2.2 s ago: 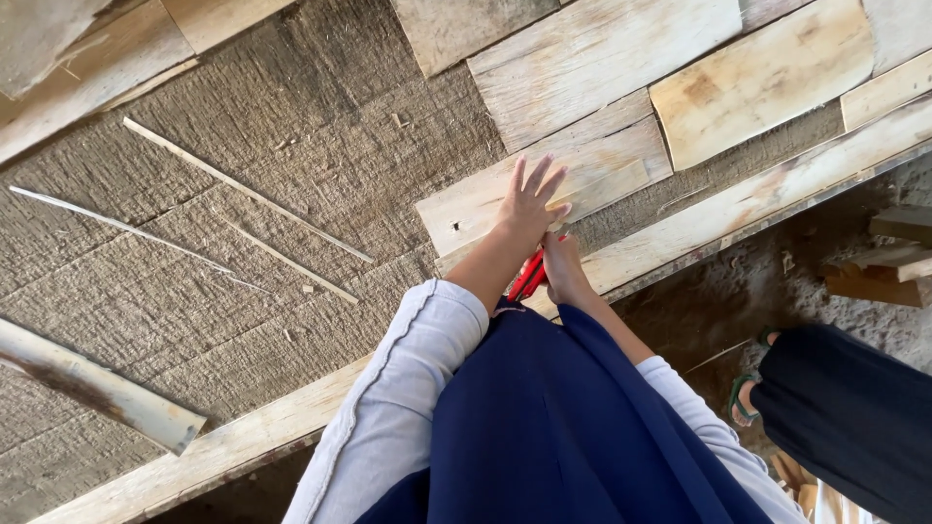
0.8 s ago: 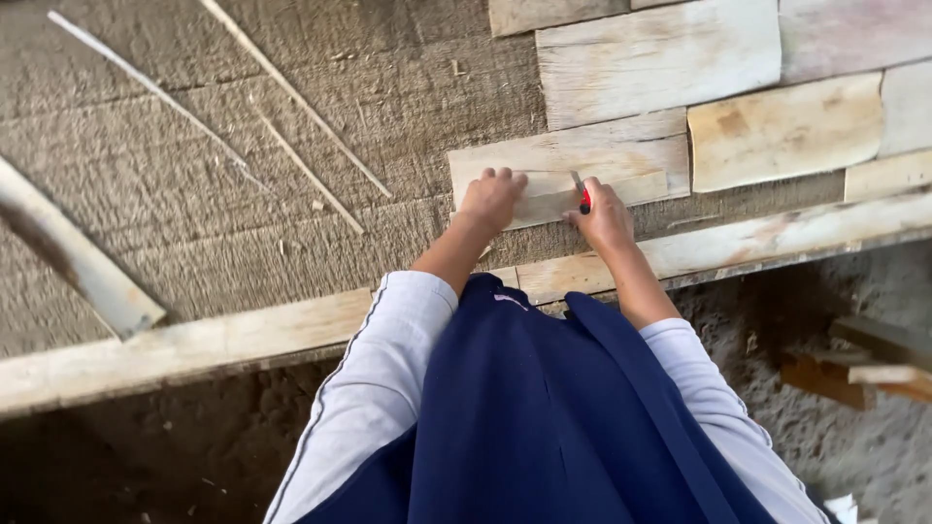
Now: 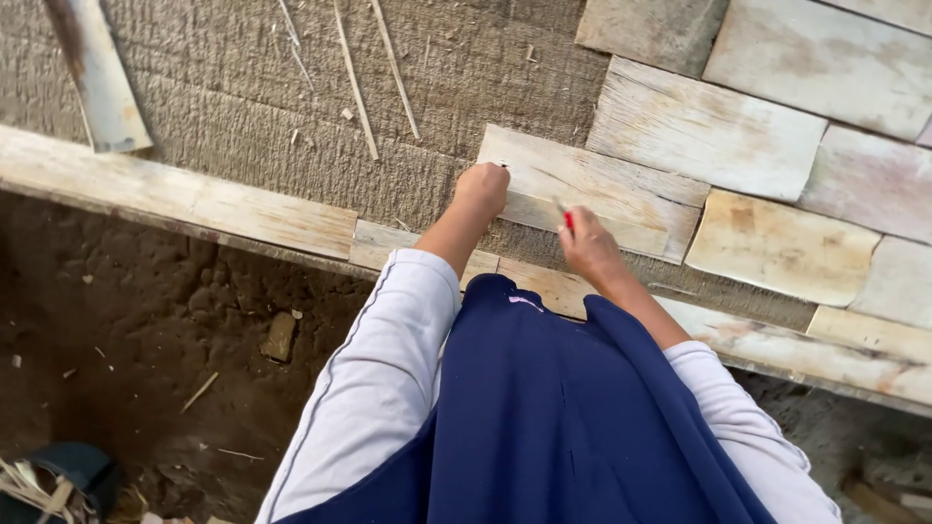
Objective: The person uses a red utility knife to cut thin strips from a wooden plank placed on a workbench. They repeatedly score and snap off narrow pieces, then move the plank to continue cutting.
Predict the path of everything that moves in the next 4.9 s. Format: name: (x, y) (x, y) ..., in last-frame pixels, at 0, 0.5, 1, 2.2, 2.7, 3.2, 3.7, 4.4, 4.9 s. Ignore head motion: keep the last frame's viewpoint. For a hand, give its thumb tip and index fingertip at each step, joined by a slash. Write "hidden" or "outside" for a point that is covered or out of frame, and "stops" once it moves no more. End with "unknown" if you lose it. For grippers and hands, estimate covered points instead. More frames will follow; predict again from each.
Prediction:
red utility knife: (568, 220) (493, 215) (496, 214) (505, 218) (517, 217) (523, 221) (536, 223) (548, 227) (565, 231)
left hand: (495, 189)/(496, 192) (498, 185)/(499, 186) (498, 186)/(499, 190) (498, 189)/(498, 190) (502, 185)/(501, 186) (500, 190)/(503, 192) (510, 192)/(510, 194) (516, 194)/(517, 198) (517, 196)/(512, 201)
right hand: (561, 230)/(565, 227) (492, 226)/(495, 206) (500, 224)/(500, 221) (521, 228)/(517, 226) (532, 226)/(529, 226) (529, 233)/(533, 230) (543, 238)/(548, 231) (559, 239)/(561, 232) (570, 249)/(578, 238)

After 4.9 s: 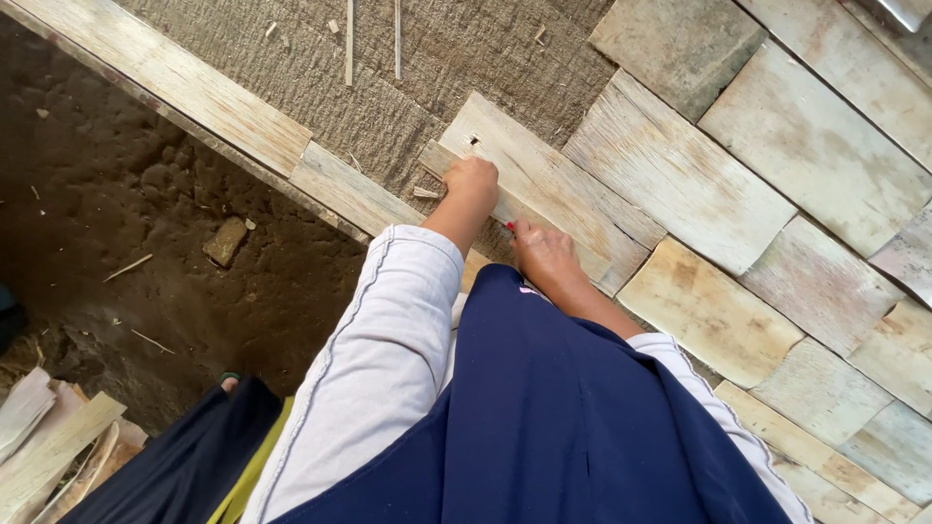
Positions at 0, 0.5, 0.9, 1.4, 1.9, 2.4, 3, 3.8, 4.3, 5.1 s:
red utility knife: (511, 226) (517, 233) (527, 237) (540, 247) (542, 249) (557, 259) (578, 269) (607, 261) (589, 247) (622, 216)
flat wooden straightedge slat: (514, 210) (515, 210) (518, 206) (514, 207) (514, 210) (516, 212) (515, 207) (515, 212) (519, 211) (552, 164)
left hand: (485, 178)/(479, 181) (493, 185)/(492, 190) (508, 198)/(507, 200) (508, 196)/(501, 195) (515, 203)/(510, 200) (514, 203)/(507, 199) (514, 207)/(507, 198) (516, 206)/(511, 200) (518, 230)/(542, 217) (522, 243)/(526, 241)
right hand: (510, 245)/(522, 237) (516, 249)/(527, 244) (527, 251)/(537, 247) (542, 265)/(550, 258) (545, 268)/(552, 260) (557, 276)/(568, 271) (577, 291)/(586, 285) (599, 275)/(606, 275) (575, 260)/(587, 253) (605, 233)/(618, 216)

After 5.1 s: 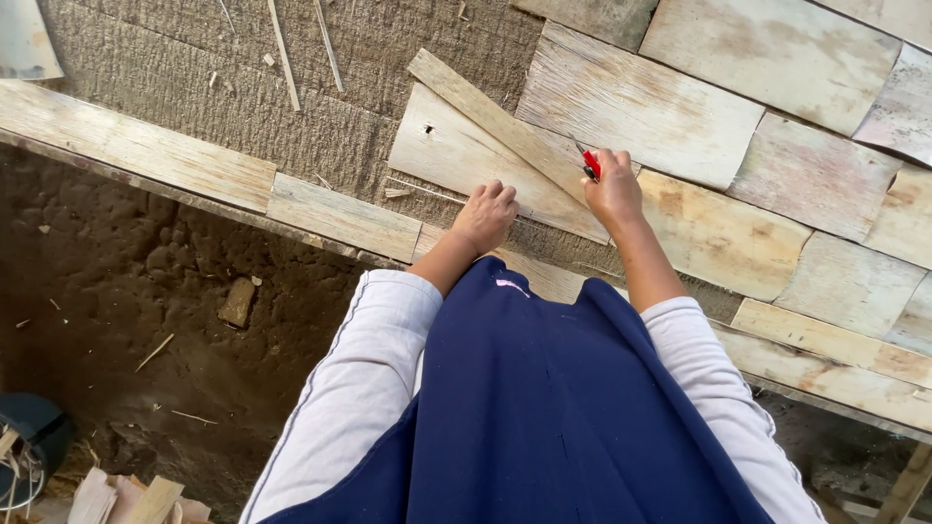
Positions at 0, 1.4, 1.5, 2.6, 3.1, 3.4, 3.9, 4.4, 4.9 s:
red utility knife: (591, 163) (561, 203) (563, 207) (540, 258) (559, 247) (541, 257) (542, 258) (553, 253) (559, 251)
flat wooden straightedge slat: (510, 132) (491, 189) stops
thin veneer offcut sliver: (453, 199) (473, 224) stops
left hand: (504, 217)/(507, 215) (496, 213)/(512, 174) (495, 213)/(511, 185) (506, 207)/(514, 194) stops
right hand: (580, 184)/(588, 164) (559, 230)/(565, 201) (562, 232)/(568, 204) (542, 268)/(543, 247) (563, 258)/(565, 238) (549, 267)/(551, 239) (552, 271)/(552, 238) (560, 267)/(564, 236) (564, 266)/(572, 238)

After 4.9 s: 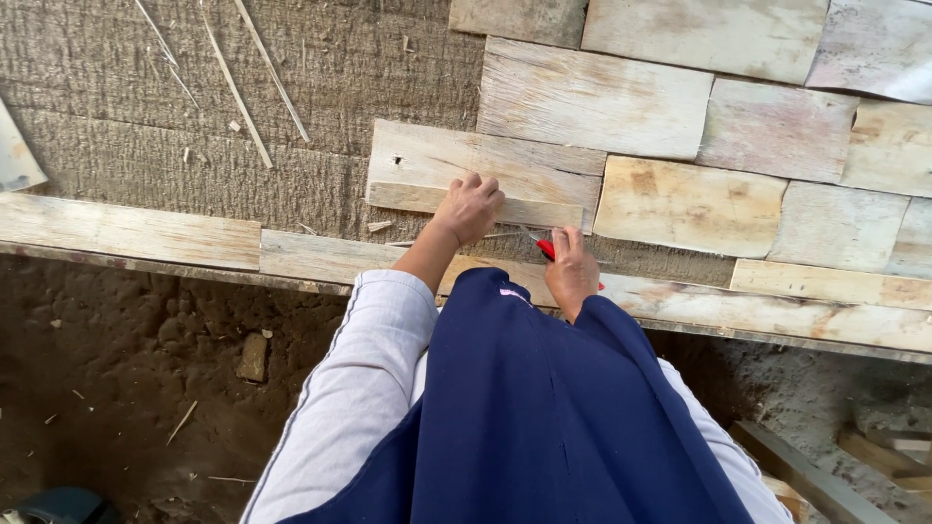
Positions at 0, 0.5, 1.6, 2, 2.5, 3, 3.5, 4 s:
red utility knife: (546, 249) (555, 227) (542, 207) (541, 212) (542, 212) (541, 210) (542, 211) (522, 225)
left hand: (491, 219)/(495, 205) (491, 216)/(495, 203) (487, 218)/(497, 194) (487, 218)/(495, 196) (471, 208)/(486, 198) (451, 195)/(454, 193) (470, 200)/(472, 197) (465, 190)/(469, 192)
right hand: (554, 263)/(556, 234) (559, 240)/(561, 215) (541, 223)/(545, 206) (539, 226)/(543, 209) (541, 226)/(547, 209) (541, 226)/(547, 211) (542, 227)/(548, 211) (528, 236)/(519, 219)

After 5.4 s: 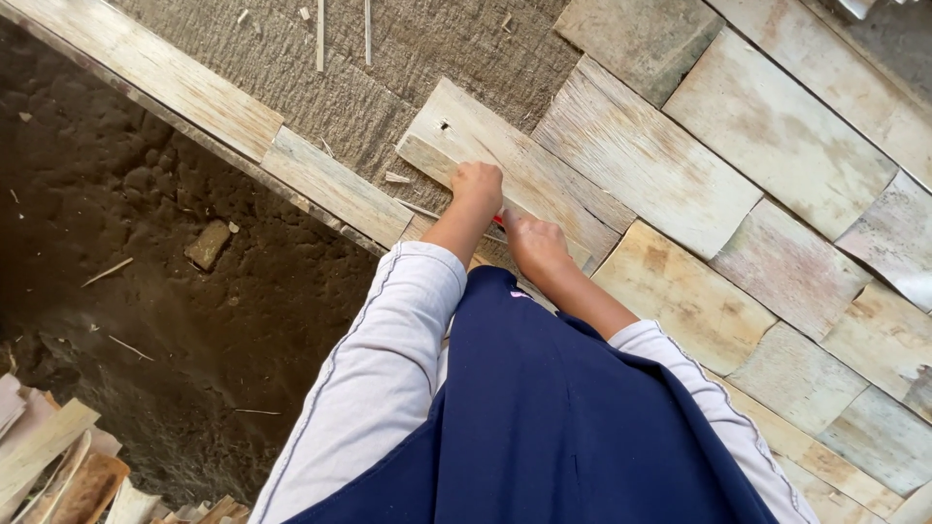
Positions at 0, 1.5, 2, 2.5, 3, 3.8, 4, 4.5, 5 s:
red utility knife: (499, 220) (531, 243) (529, 241) (543, 250) (545, 251) (561, 264) (569, 270) (572, 273) (580, 277)
left hand: (489, 184)/(487, 184) (496, 195)/(489, 194) (498, 202)/(495, 201) (500, 202)/(496, 203) (511, 215)/(500, 206) (517, 220)/(506, 210) (522, 227)/(505, 209) (533, 237)/(516, 218) (529, 225)/(519, 217)
right hand: (509, 225)/(511, 226) (551, 256)/(544, 254) (553, 254)/(546, 252) (565, 261)/(559, 261) (567, 263)/(560, 263) (584, 273)/(577, 274) (592, 279)/(584, 280) (593, 283)/(588, 287) (597, 289)/(595, 294)

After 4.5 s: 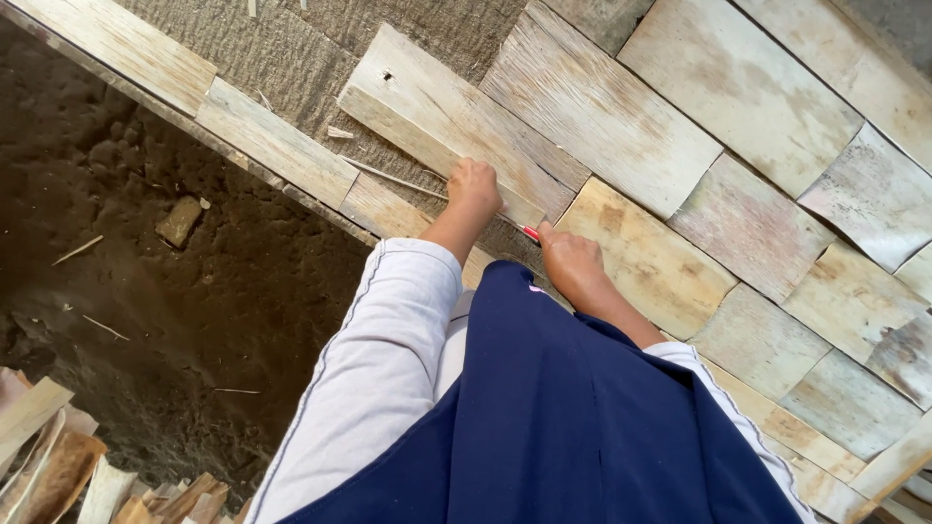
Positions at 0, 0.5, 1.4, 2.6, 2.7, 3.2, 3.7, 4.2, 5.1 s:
red utility knife: (532, 234) (541, 239) (536, 245) (500, 211) (502, 212) (522, 226) (537, 235) (549, 245) (509, 201)
left hand: (496, 199)/(478, 180) (489, 186)/(480, 178) (497, 195)/(481, 175) (469, 168)/(470, 166) (473, 170)/(471, 165) (476, 164)/(474, 163) (474, 161)/(472, 161) (473, 176)/(472, 166) (441, 182)/(444, 176)
right hand: (553, 244)/(548, 248) (558, 251)/(557, 257) (547, 263)/(548, 265) (508, 231)/(512, 216) (509, 231)/(514, 219) (531, 246)/(537, 239) (542, 255)/(547, 245) (555, 263)/(563, 259) (516, 221)/(521, 213)

